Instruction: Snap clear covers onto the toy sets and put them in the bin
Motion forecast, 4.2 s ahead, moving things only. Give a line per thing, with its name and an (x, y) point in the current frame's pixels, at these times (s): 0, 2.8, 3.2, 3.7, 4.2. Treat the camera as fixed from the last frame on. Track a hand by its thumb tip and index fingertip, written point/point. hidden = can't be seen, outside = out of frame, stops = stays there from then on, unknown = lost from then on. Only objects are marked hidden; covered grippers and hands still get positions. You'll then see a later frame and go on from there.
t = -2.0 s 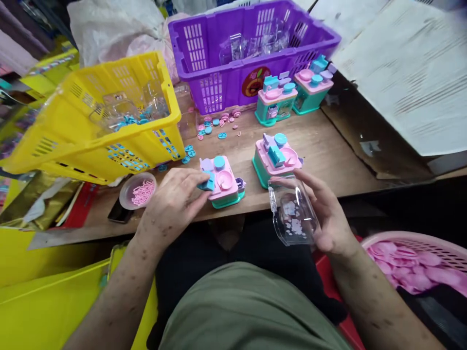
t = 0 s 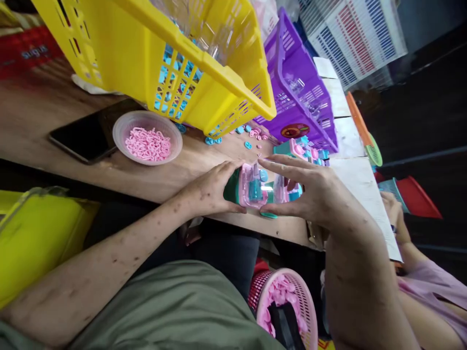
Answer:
pink and teal toy kitchen set: (248, 186) (223, 170) stops
pink and teal toy kitchen set: (283, 194) (272, 201) stops
clear plastic cover: (261, 186) (231, 162) stops
clear plastic cover: hidden (387, 65) (329, 190) (326, 193) (310, 204)
left hand: (246, 212)/(249, 165) (249, 216)/(263, 184) (258, 221)/(273, 180) stops
right hand: (257, 205)/(256, 162) (370, 116)/(383, 74) (312, 216)/(344, 163) (345, 179)/(312, 183) (311, 187)/(300, 179)

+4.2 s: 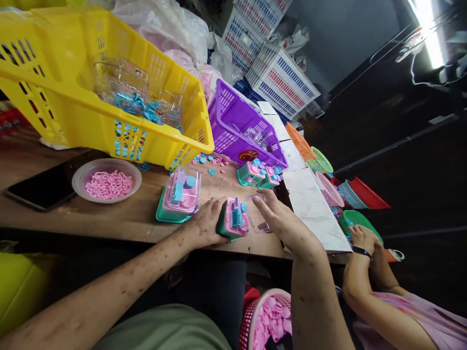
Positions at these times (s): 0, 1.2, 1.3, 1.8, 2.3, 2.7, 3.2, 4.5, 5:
pink and teal toy kitchen set: (233, 219) (236, 218) (235, 218) (236, 219) (235, 219) (235, 217) (237, 224) (208, 193) (208, 193)
pink and teal toy kitchen set: (251, 173) (251, 173) (251, 173) (251, 173) (251, 173) (251, 173) (251, 173) (243, 224) hidden
clear plastic cover: (259, 213) (241, 214) (242, 214) (241, 216) (240, 215) (240, 214) (240, 216) (212, 187) (212, 187)
left hand: (228, 241)/(230, 199) (230, 242)/(231, 201) (229, 242)/(230, 201) (235, 242)/(232, 202) (235, 244)/(231, 202) (235, 244)/(231, 202) (235, 252)/(240, 214) (230, 226)/(236, 200) unknown
right hand: (254, 198)/(251, 194) (231, 216)/(238, 195) (230, 216)/(237, 194) (233, 217)/(236, 196) (230, 218)/(232, 196) (230, 218)/(232, 198) (242, 205)/(245, 187) (253, 120)/(254, 113) (218, 132)/(216, 120)

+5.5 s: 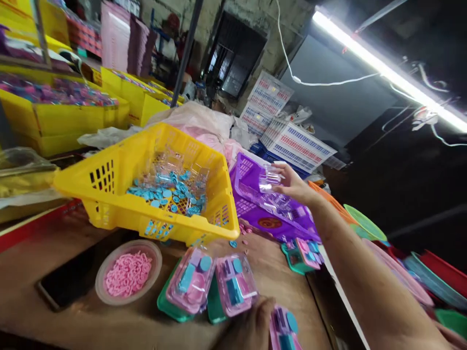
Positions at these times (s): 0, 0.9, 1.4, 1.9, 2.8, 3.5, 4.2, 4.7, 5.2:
pink and teal toy kitchen set: hidden (282, 337) (283, 341) (285, 341) (269, 294) (263, 282) stops
pink and teal toy kitchen set: (301, 256) (301, 256) (301, 256) (301, 256) (300, 259) (294, 268) outside stops
clear plastic cover: (271, 179) outside outside (293, 342) (274, 287) (267, 276) stops
clear plastic cover: hidden hidden hidden hidden hidden hidden hidden (289, 209) (300, 207)
right hand: (268, 190)/(266, 168) outside/(280, 301) outside/(272, 304) outside/(277, 296) (302, 262)/(296, 251) (293, 262)/(295, 249) (329, 266)/(317, 249) (288, 213)/(290, 211) (298, 202)/(309, 210)

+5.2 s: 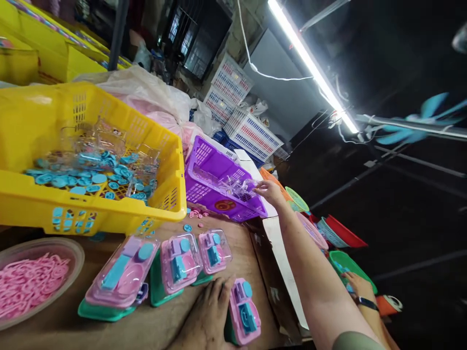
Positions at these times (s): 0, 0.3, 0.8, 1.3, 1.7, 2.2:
clear plastic cover: (250, 188) (276, 216) (300, 301) (258, 305) (247, 308) (245, 304)
left hand: outside/(236, 278) (246, 347)/(238, 281) (241, 346)/(235, 279) stops
right hand: (249, 183)/(257, 190) (281, 226)/(278, 215) (298, 289)/(293, 266) (253, 293)/(247, 268) (246, 287)/(237, 272) (246, 289)/(234, 274)

